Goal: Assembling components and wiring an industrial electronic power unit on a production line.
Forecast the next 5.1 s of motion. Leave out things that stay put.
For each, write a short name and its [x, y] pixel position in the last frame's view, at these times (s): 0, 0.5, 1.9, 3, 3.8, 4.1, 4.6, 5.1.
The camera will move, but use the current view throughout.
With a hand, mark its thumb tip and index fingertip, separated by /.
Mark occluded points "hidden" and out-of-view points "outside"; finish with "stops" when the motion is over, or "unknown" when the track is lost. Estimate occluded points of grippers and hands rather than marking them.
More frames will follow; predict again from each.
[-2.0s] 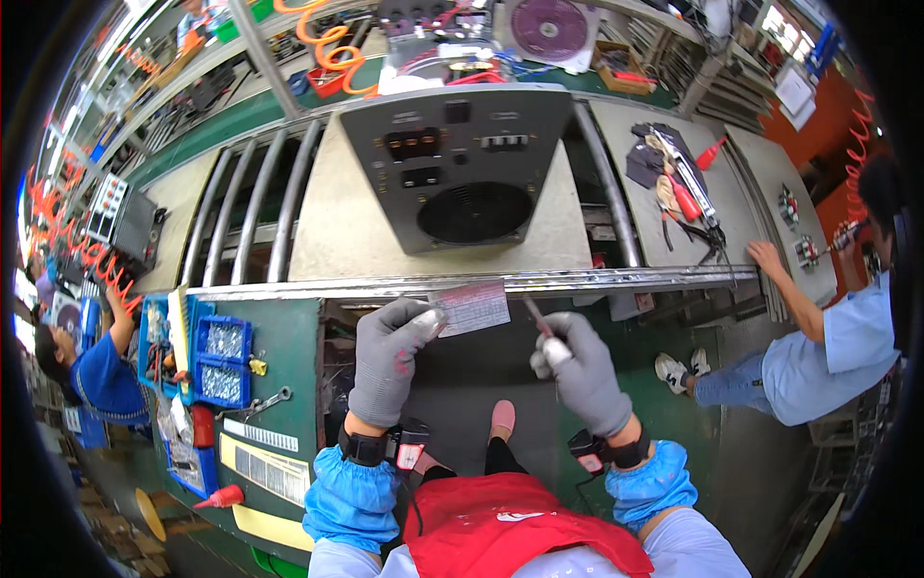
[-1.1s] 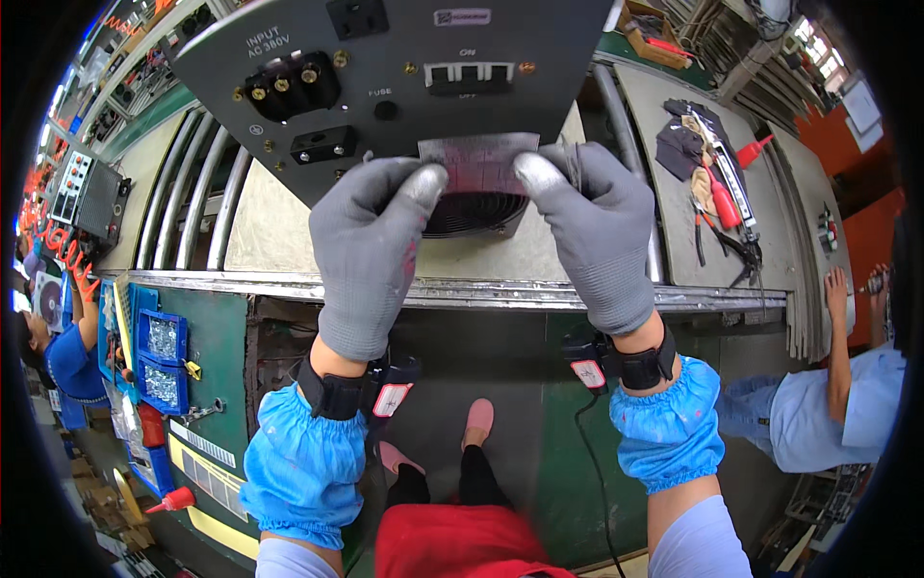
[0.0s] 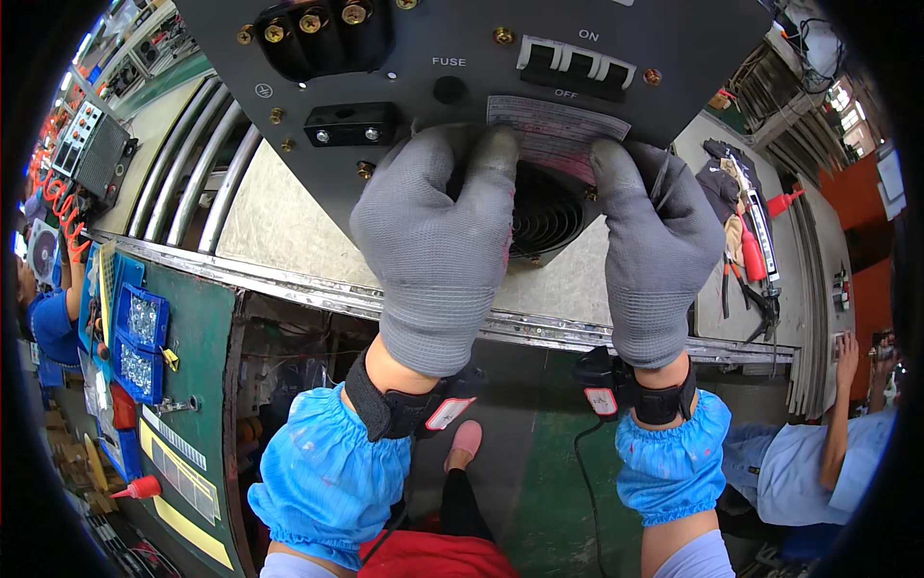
thin gray blade strip: [661, 176] [661, 178] [340, 442] hidden hidden hidden hidden hidden
black power cable: hidden hidden hidden hidden hidden [224, 560] outside outside
left hand: [499, 145]/[485, 152] [502, 137]/[483, 151] [378, 511]/[381, 506] [285, 519]/[284, 516] [247, 498]/[252, 495] [234, 564]/[238, 557] outside outside
right hand: [603, 154]/[611, 154] [603, 157]/[612, 155] [349, 462]/[342, 431] [215, 537]/[205, 520] [211, 546]/[202, 533] [218, 537]/[208, 522] outside outside

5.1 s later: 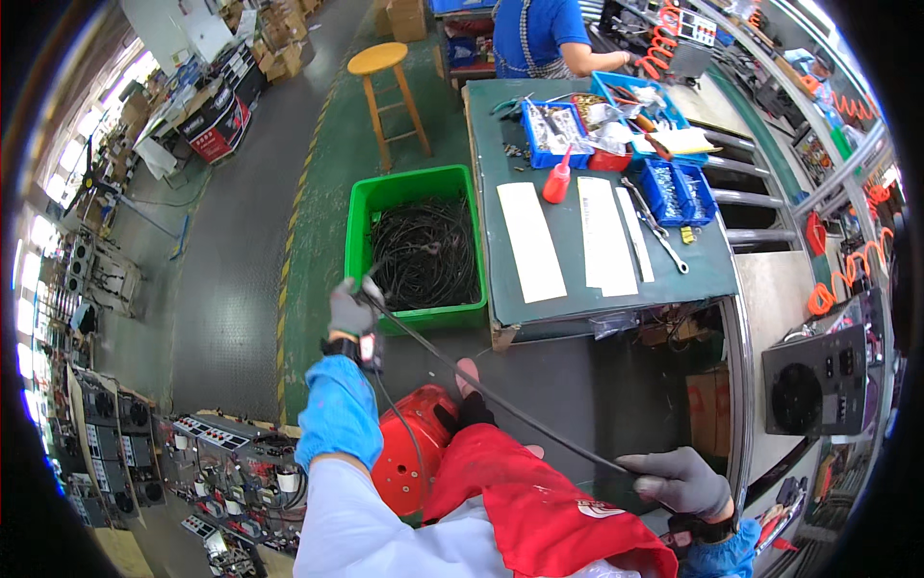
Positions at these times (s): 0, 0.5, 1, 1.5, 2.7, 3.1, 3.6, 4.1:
black power cable: [491, 397] [464, 378] [651, 328] [708, 360] [781, 464] [811, 451] [809, 427] [812, 398]
left hand: [351, 279]/[361, 279] [312, 182]/[323, 202] [628, 419]/[625, 404] [788, 316]/[780, 330] [780, 466]/[773, 472] [811, 457]/[800, 459] [849, 416]/[840, 430] [837, 400]/[831, 408]
right hand: [637, 489]/[625, 466] [616, 489]/[603, 476] [705, 324]/[637, 310] [644, 411]/[637, 403] [754, 539]/[757, 543] [761, 507]/[764, 505] [777, 437]/[771, 423] [780, 402]/[776, 391]

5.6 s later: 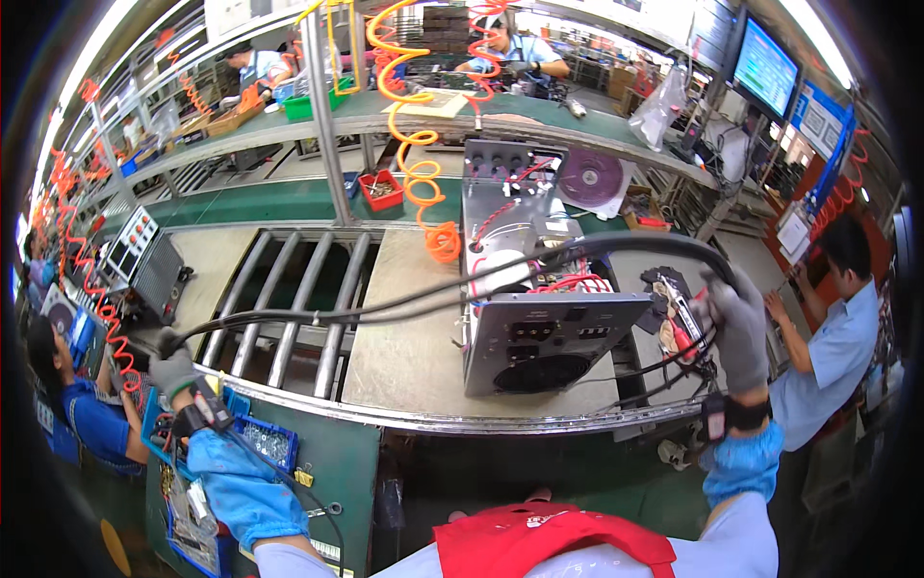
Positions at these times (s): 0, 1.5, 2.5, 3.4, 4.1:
black power cable: [484, 277] [513, 321] [511, 323] [525, 295] [529, 285]
red coiled air hose: [484, 65] [484, 65] [484, 65] [484, 65] outside
left hand: [163, 338]/[163, 329] [472, 244]/[469, 246] [410, 283]/[414, 292] [422, 136]/[424, 130] [364, 263]/[373, 266]
right hand: [719, 284]/[704, 275] [619, 284]/[625, 287] [644, 297]/[643, 290] [610, 281]/[616, 269] outside

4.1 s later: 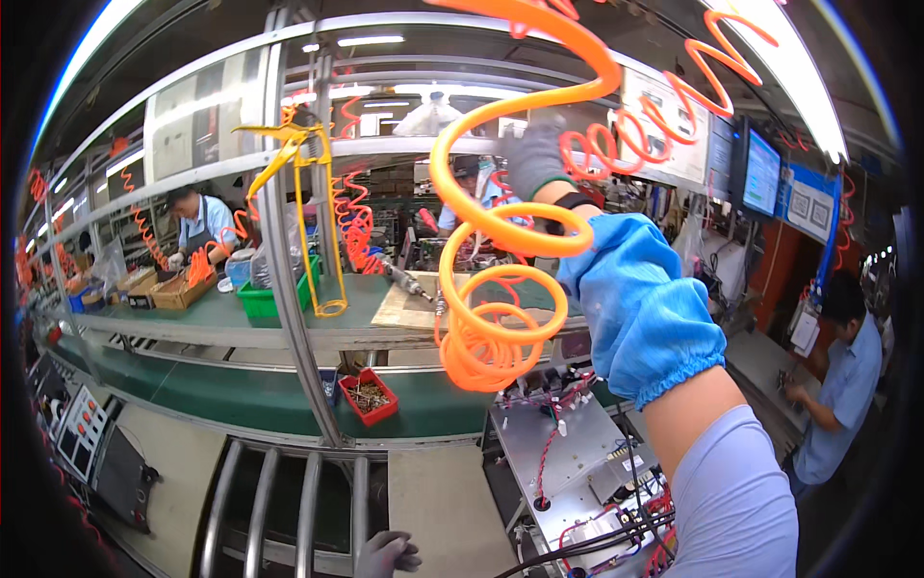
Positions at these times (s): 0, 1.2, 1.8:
red coiled air hose: [642, 127] [826, 212] [738, 333]
left hand: [400, 539]/[408, 534] [583, 293]/[607, 324] [605, 212]/[608, 216]
right hand: [509, 148]/[505, 120] [800, 302]/[807, 282] unknown

